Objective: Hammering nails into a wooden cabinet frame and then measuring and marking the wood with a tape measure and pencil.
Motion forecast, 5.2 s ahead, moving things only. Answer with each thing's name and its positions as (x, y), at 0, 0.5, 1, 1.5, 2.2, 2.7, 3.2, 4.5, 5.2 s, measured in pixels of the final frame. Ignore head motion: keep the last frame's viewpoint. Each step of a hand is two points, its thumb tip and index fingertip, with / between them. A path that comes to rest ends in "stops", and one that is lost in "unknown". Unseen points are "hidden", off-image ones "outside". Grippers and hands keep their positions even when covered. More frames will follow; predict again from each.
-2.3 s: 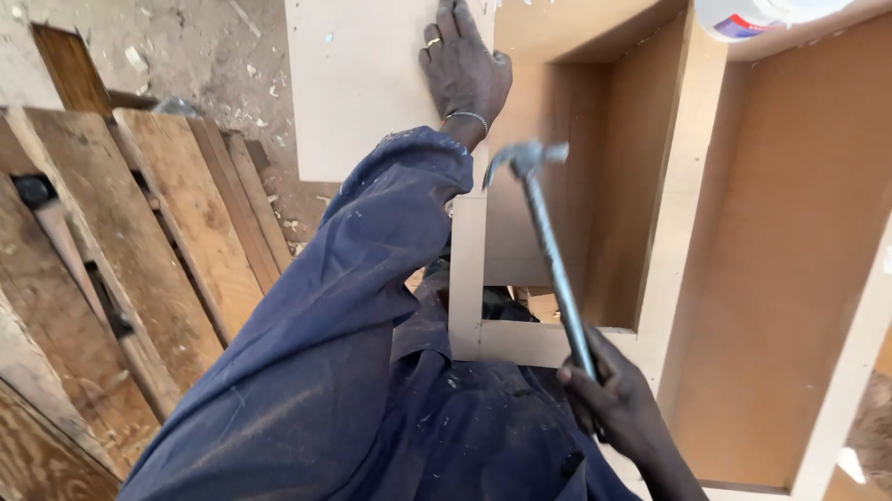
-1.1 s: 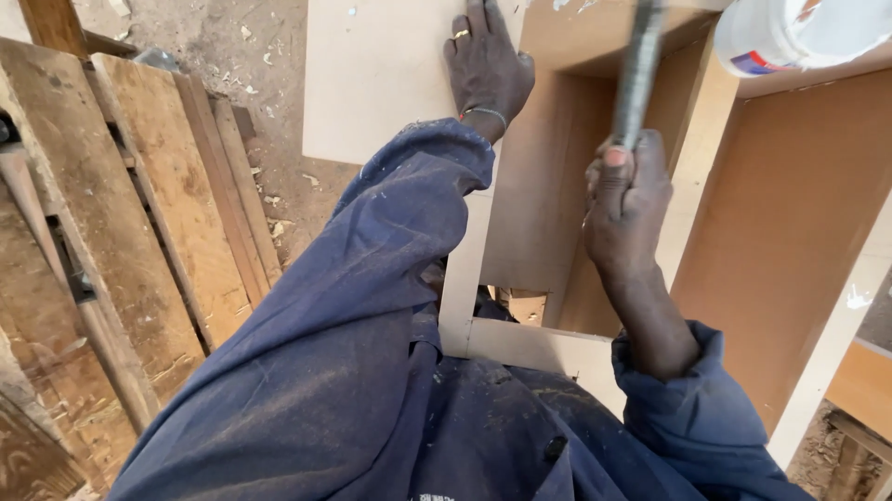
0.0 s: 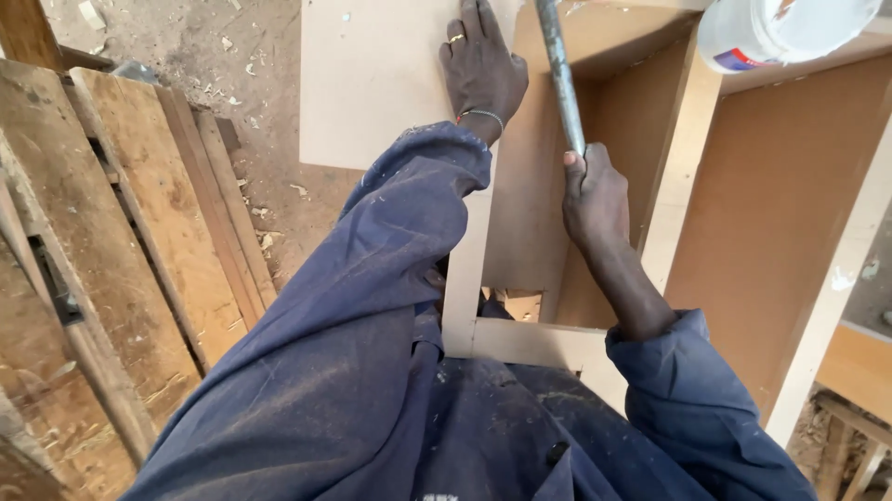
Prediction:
steel claw hammer: (562, 77) (599, 120) (577, 212) (606, 226) (614, 226) (588, 221) (562, 205) (576, 173) (534, 170)
small nail: hidden hidden hidden hidden (550, 285) (503, 78) (500, 86) hidden hidden
left hand: (508, 53)/(484, 2) (532, 116)/(539, 139) (583, 269)/(576, 273) (539, 264)/(565, 285) (545, 276)/(552, 268) (499, 88)/(509, 86) (499, 89)/(508, 88) (474, 86)/(474, 48) (471, 89)/(477, 50)
right hand: (572, 148)/(582, 173) (556, 210)/(566, 225) (556, 297)/(560, 309) (569, 305)/(565, 311) (564, 288)/(555, 295) (564, 289)/(563, 312) (549, 271)/(550, 298) (565, 244)/(562, 252) (537, 229)/(543, 246)

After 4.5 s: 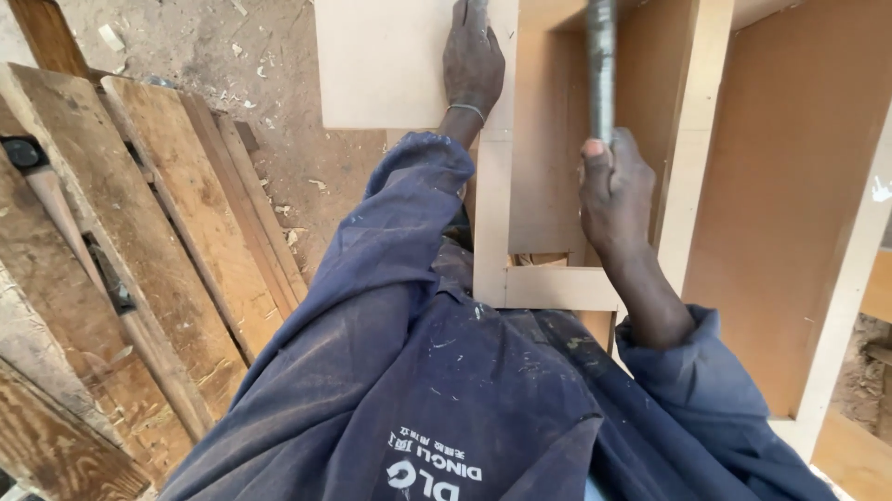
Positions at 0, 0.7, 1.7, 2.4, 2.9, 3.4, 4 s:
steel claw hammer: (601, 70) (555, 95) (611, 103) (600, 278) (595, 255) (594, 287) (569, 266)
small nail: hidden hidden hidden (570, 340) (530, 267) (504, 184) (506, 188)
left hand: (486, 26)/outside (484, 27)/outside (541, 102)/(551, 119) (576, 325)/(582, 335) (539, 275)/(541, 264) (504, 193)/(512, 186) (507, 194)/(513, 190)
right hand: (597, 140)/(593, 163) (563, 154)/(571, 174) (566, 175)/(573, 187) (576, 342)/(585, 346) (575, 326)/(582, 332) (581, 344)/(591, 362) (574, 338)/(580, 344)

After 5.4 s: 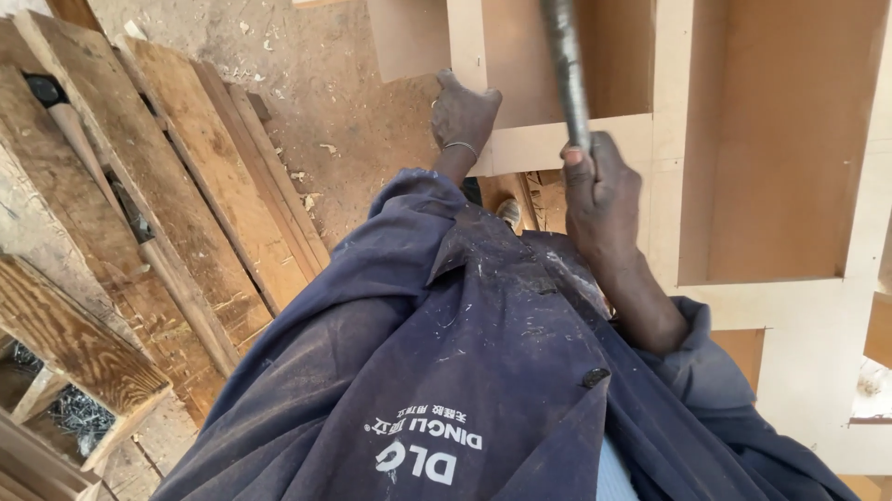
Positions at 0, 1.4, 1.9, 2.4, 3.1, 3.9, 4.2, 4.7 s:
steel claw hammer: (569, 70) (527, 77) (563, 124) (559, 120) (375, 147) (210, 138) (193, 142) (173, 149)
left hand: (488, 96)/(455, 84) (488, 93)/(458, 85) (445, 80)/(449, 90) (500, 136)/(537, 147) (408, 148)/(454, 156) outside (27, 353)/(33, 346) outside
right hand: (571, 152)/(568, 167) (548, 154)/(559, 164) (572, 195)/(570, 215) (556, 210)/(562, 213) (424, 217)/(438, 220) (267, 194)/(292, 192) (243, 194)/(271, 194) (226, 201)/(255, 202)

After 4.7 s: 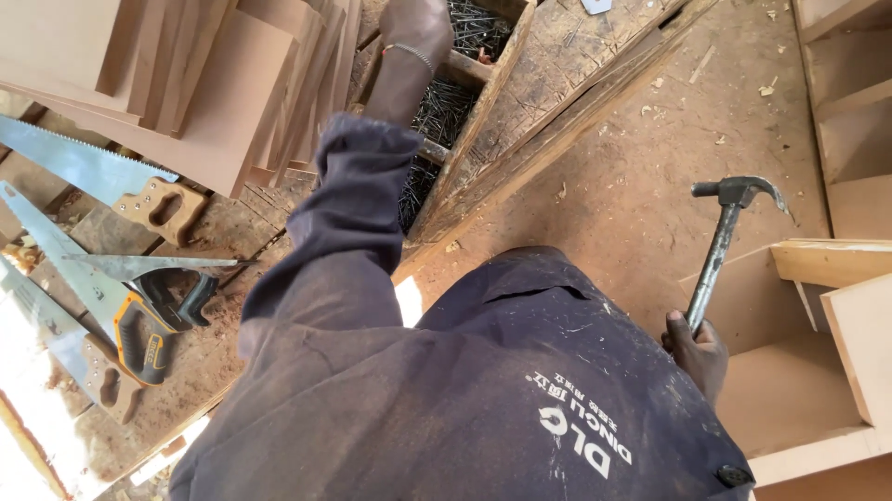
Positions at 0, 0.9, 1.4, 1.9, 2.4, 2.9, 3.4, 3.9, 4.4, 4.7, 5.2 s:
steel claw hammer: (715, 257) (766, 317) (850, 488) outside outside outside outside outside outside outside outside
long shiny nail: hidden (681, 149) (752, 473) outside (715, 445) (727, 456) (738, 461) (781, 441) (785, 439) (784, 438) (874, 422)
left hand: (434, 25)/(440, 26) (656, 178)/(659, 160) (746, 492)/(754, 478) outside (708, 434)/(710, 427) (715, 428)/(715, 440) (726, 426)/(724, 440) (771, 423)/(768, 426) (772, 423)/(770, 426) (769, 417)/(772, 429) (852, 393)/(856, 403)
right hand: (674, 313)/(669, 330) (700, 356)/(696, 383) (745, 497)/outside outside outside outside outside outside outside outside outside

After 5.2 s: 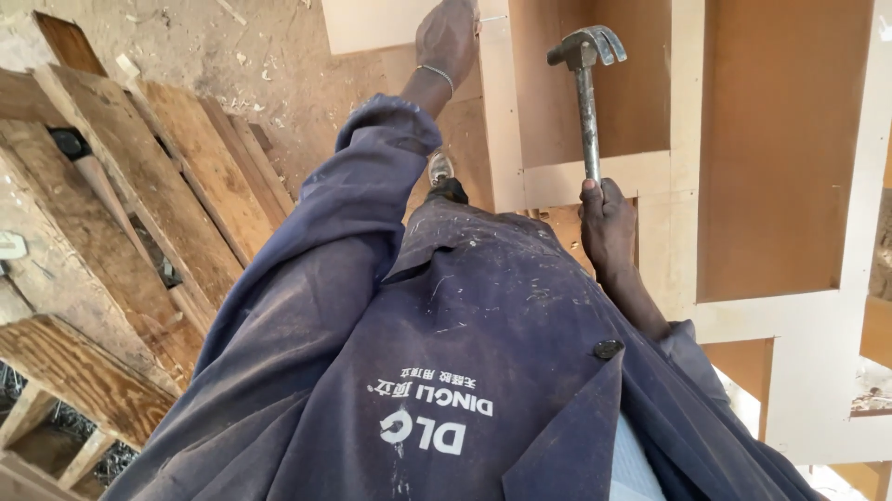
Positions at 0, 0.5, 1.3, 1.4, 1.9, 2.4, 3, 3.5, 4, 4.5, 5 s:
steel claw hammer: (588, 118) outside (576, 22) (574, 6) outside outside outside outside outside outside (593, 4)
bunch of small dark nails: hidden hidden hidden hidden hidden hidden hidden hidden hidden (529, 71) (553, 101)
long shiny nail: (491, 18) (490, 29) outside outside outside outside outside outside outside (515, 21) (545, 56)
left hand: (460, 31)/(464, 35) (446, 35)/(467, 22) outside outside outside outside outside outside outside (524, 26)/(533, 22) (553, 63)/(558, 55)
right hand: (590, 176)/(585, 208) (622, 65)/(605, 98) (572, 86)/(566, 126) (570, 68)/(562, 112) outside/(562, 17) (567, 51)/(563, 94) outside outside outside (552, 50)/(559, 53) (569, 82)/(581, 81)

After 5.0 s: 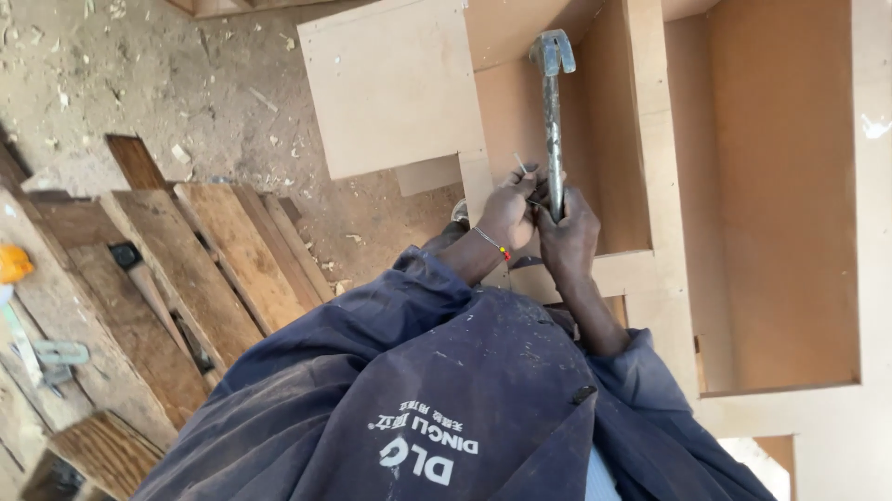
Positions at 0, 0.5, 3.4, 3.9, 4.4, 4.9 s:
steel claw hammer: (552, 139) (545, 105) outside outside outside (485, 7)
right hand: (536, 205)/(549, 203) (522, 177)/(532, 179) (494, 40)/(498, 65) (490, 34)/(501, 64) (491, 50)/(508, 76) (492, 55)/(520, 82)

